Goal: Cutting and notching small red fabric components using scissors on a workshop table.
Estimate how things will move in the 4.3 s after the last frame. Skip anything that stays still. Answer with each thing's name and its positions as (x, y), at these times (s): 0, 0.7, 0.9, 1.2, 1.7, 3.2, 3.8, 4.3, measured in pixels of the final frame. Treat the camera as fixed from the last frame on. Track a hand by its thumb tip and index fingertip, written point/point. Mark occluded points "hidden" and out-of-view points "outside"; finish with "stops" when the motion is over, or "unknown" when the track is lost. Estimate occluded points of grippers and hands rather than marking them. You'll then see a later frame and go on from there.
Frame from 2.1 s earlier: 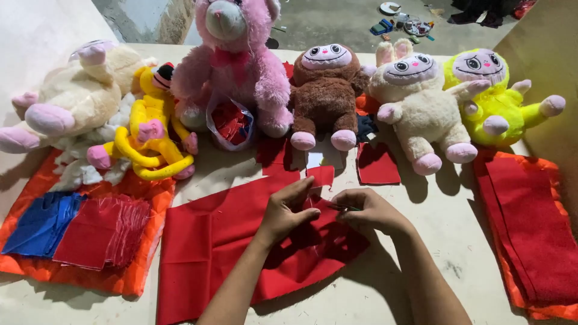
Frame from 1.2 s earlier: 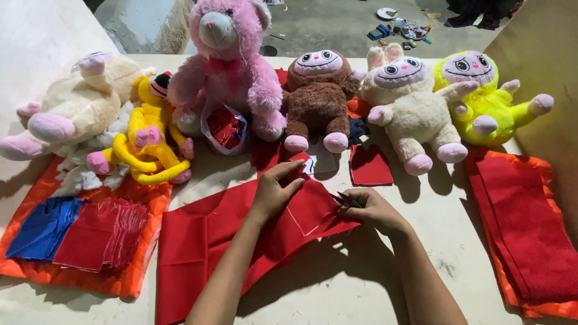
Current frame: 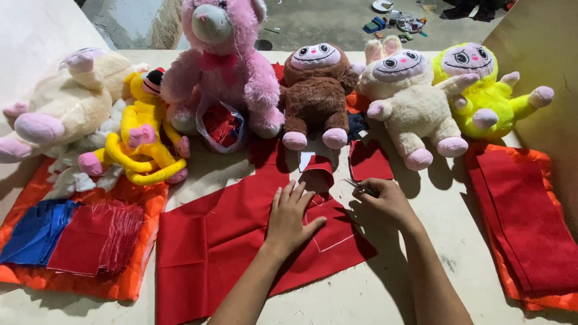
large red fabric piece with white outline: (255, 237) (255, 237) (254, 237) (254, 237) (252, 236) (284, 212) (283, 201) (262, 203)
small black thread snips: (363, 188) (344, 189) (338, 193) (337, 195) (340, 185) (375, 180) (372, 179) (362, 188)
left hand: (326, 221)/(313, 194) (308, 195)/(309, 189) (308, 199)/(314, 188) (309, 203)/(317, 190) (319, 212)/(321, 210) (322, 266)/(303, 279) (203, 191)/(199, 187) (317, 242)/(333, 234)
right hand: (359, 195)/(355, 190) (332, 195)/(332, 195) (322, 204)/(323, 198) (326, 208)/(325, 203) (329, 199)/(331, 199) (364, 197)/(361, 188) (354, 193)/(353, 189) (344, 206)/(327, 179)

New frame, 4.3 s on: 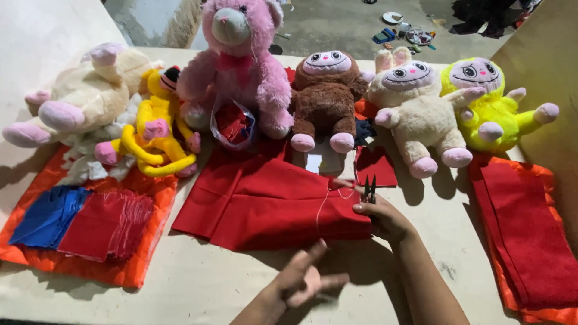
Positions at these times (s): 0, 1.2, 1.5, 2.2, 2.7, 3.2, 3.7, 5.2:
large red fabric piece with white outline: (271, 200) (273, 181) (265, 182) (259, 183) stops
small black thread snips: (369, 191) (353, 187) (339, 179) (332, 187) (323, 194) (316, 200) (313, 206) (314, 202)
left hand: (324, 241)/(338, 236) (292, 188)/(292, 191) (281, 184)/(263, 174) (295, 190)/(289, 164) (293, 188)/(292, 172) (291, 187)/(286, 169) (299, 197)/(284, 159) (305, 203)/(285, 161)
right hand: (352, 208)/(335, 182) (329, 188)/(335, 197) (319, 182)/(325, 193) (319, 185)/(320, 193) (319, 208)/(316, 200) (322, 199)/(313, 212) (317, 203)/(310, 215) (317, 203)/(309, 212)

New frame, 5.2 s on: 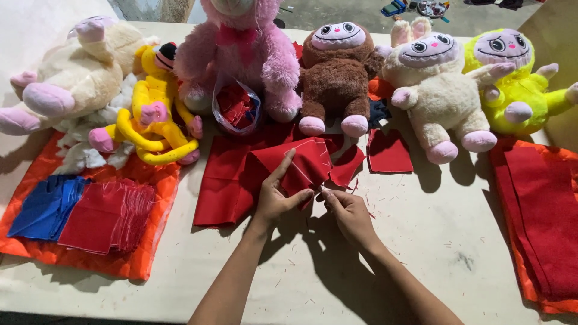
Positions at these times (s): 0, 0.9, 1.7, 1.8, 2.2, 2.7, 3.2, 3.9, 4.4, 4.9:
left hand: (313, 192)/(292, 148) (317, 197)/(299, 151) (320, 199)/(301, 152) (320, 200)/(301, 153) (323, 203)/(305, 154) (326, 207)/(309, 158) (328, 209)/(312, 157) (331, 212)/(315, 159) (309, 185)/(304, 162) (306, 187)/(310, 164)
right hand: (326, 191)/(317, 202) (326, 192)/(319, 205) (324, 187)/(327, 211) (325, 188)/(328, 211) (324, 189)/(326, 210) (321, 186)/(322, 208) (327, 188)/(326, 203) (325, 185)/(325, 201) (331, 193)/(334, 214) (328, 184)/(322, 201)

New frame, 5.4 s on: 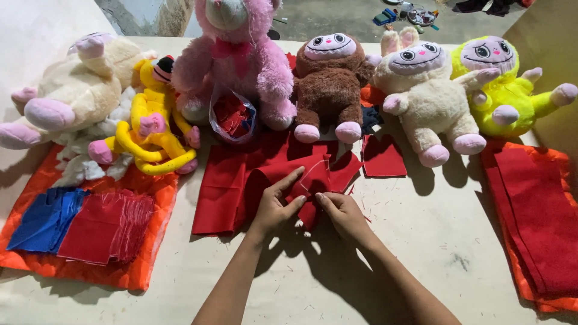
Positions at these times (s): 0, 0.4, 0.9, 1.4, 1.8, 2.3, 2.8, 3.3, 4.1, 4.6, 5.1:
large red fabric piece with white outline: (264, 181) (264, 180) (265, 180) (265, 178) (270, 180) (268, 179) (261, 180) (263, 172) (251, 178) stops
small black thread snips: hidden hidden hidden (336, 180) (336, 179) (330, 172) (339, 165) (342, 171) (307, 193) (332, 171) (328, 175)
left hand: (307, 198)/(303, 167) (311, 201)/(307, 167) (313, 203)/(308, 169) (293, 184)/(289, 165) (278, 173)/(271, 160) (269, 171)/(265, 157) (315, 210)/(321, 218) (271, 176)/(263, 174) (291, 183)/(286, 162) (296, 195)/(306, 179) (291, 187)/(296, 170)
right hand: (320, 196)/(312, 206) (319, 194)/(311, 205) (320, 193)/(315, 207) (328, 181)/(326, 188) (324, 183)/(324, 178) (310, 178)/(317, 179) (322, 169)/(324, 170) (322, 172)/(328, 179) (288, 198)/(292, 200) (319, 174)/(325, 168) (328, 181)/(324, 172)

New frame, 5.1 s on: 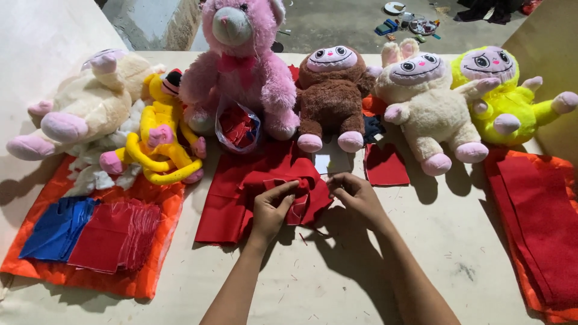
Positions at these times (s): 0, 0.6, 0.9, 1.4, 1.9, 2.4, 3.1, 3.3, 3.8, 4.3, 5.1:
small black thread snips: (331, 183) (320, 195) (318, 198) hidden hidden hidden hidden hidden hidden hidden hidden
left hand: (294, 196)/(299, 179) (306, 201)/(296, 174) (307, 202)/(296, 174) (307, 203)/(293, 171) (307, 204)/(293, 171) (309, 206)/(295, 170) (311, 208)/(296, 170) (311, 209)/(296, 171) (312, 210)/(295, 170) (307, 202)/(293, 171) (302, 202)/(294, 177)
right hand: (330, 189)/(326, 181) (325, 191)/(317, 205) (322, 197)/(315, 206) (321, 195)/(313, 203) (319, 196)/(312, 203) (319, 197)/(312, 204) (318, 196)/(311, 204) (316, 196)/(310, 205) (313, 195)/(311, 208) (308, 195)/(312, 213) (306, 198)/(314, 215)

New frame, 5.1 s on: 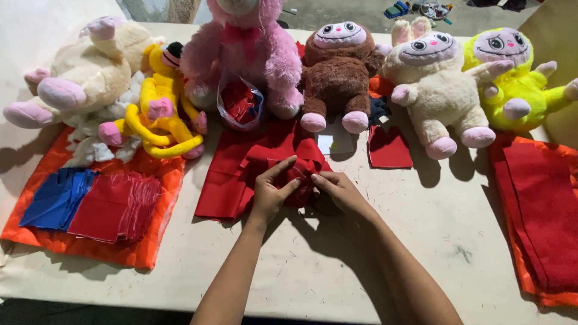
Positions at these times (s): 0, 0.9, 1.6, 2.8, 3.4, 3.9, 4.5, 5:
left hand: (303, 181)/(296, 155) (308, 184)/(296, 152) (308, 184)/(293, 151) (314, 191)/(303, 153) (298, 176)/(294, 153) (302, 184)/(297, 156) (308, 189)/(301, 159) (308, 190)/(300, 157)
right hand: (308, 177)/(315, 194) (309, 178)/(315, 192) (312, 178)/(315, 191) (313, 180)/(313, 190) (318, 174)/(317, 188) (330, 177)/(316, 181) (323, 184)/(314, 191) (316, 180)/(307, 187)

